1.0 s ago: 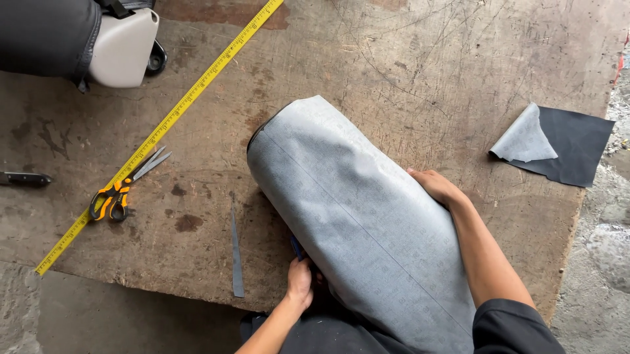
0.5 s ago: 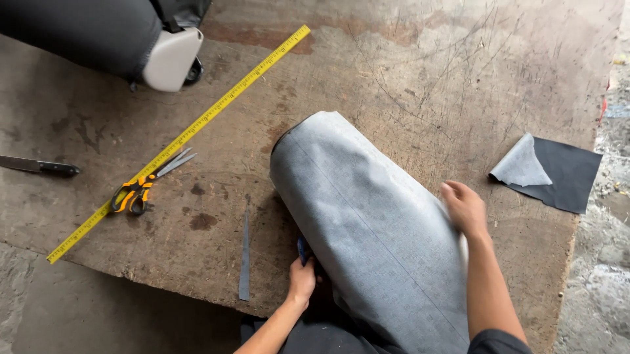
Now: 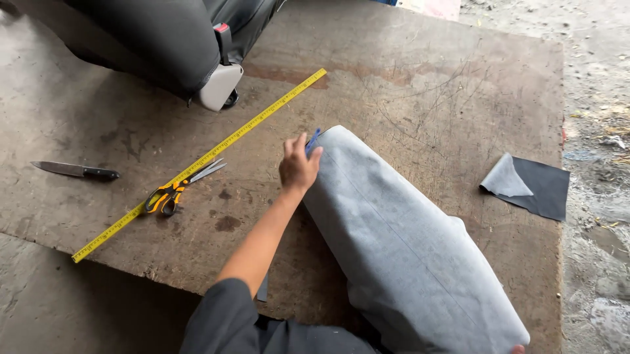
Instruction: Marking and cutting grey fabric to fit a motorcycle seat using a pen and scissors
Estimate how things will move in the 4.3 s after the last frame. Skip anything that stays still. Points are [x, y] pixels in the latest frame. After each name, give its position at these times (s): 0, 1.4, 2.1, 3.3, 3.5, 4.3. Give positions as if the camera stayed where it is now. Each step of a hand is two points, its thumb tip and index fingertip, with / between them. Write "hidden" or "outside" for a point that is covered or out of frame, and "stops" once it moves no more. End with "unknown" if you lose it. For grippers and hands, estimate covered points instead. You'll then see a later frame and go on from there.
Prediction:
grey fabric sheet: [408, 246] [323, 206] [287, 192] [307, 181] [355, 190] [340, 224]
yellow and black scissors: [181, 188] [181, 188] [177, 185] hidden hidden [207, 215]
blue pen: [313, 141] hidden [172, 212] stops

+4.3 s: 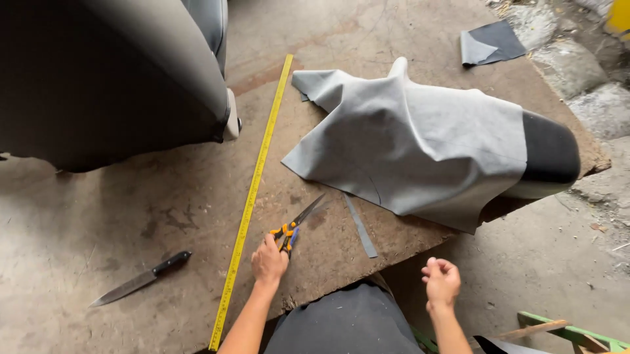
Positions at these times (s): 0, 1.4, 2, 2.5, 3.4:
grey fabric sheet: [408, 148] [396, 169] [398, 140] [418, 131] [405, 161]
black motorcycle seat: [539, 152] [539, 152] [499, 56] [486, 34] [486, 34]
yellow and black scissors: [294, 224] [299, 155] [288, 164] [358, 178] [319, 180]
left hand: [281, 250]/[274, 240] [299, 170]/[285, 171] [293, 185]/[281, 184] [365, 196]/[348, 200] [326, 200]/[304, 198]
right hand: [435, 258]/[438, 261] [490, 195]/[515, 183] [463, 110]/[479, 85] [424, 175]/[428, 156] [412, 215]/[410, 185]

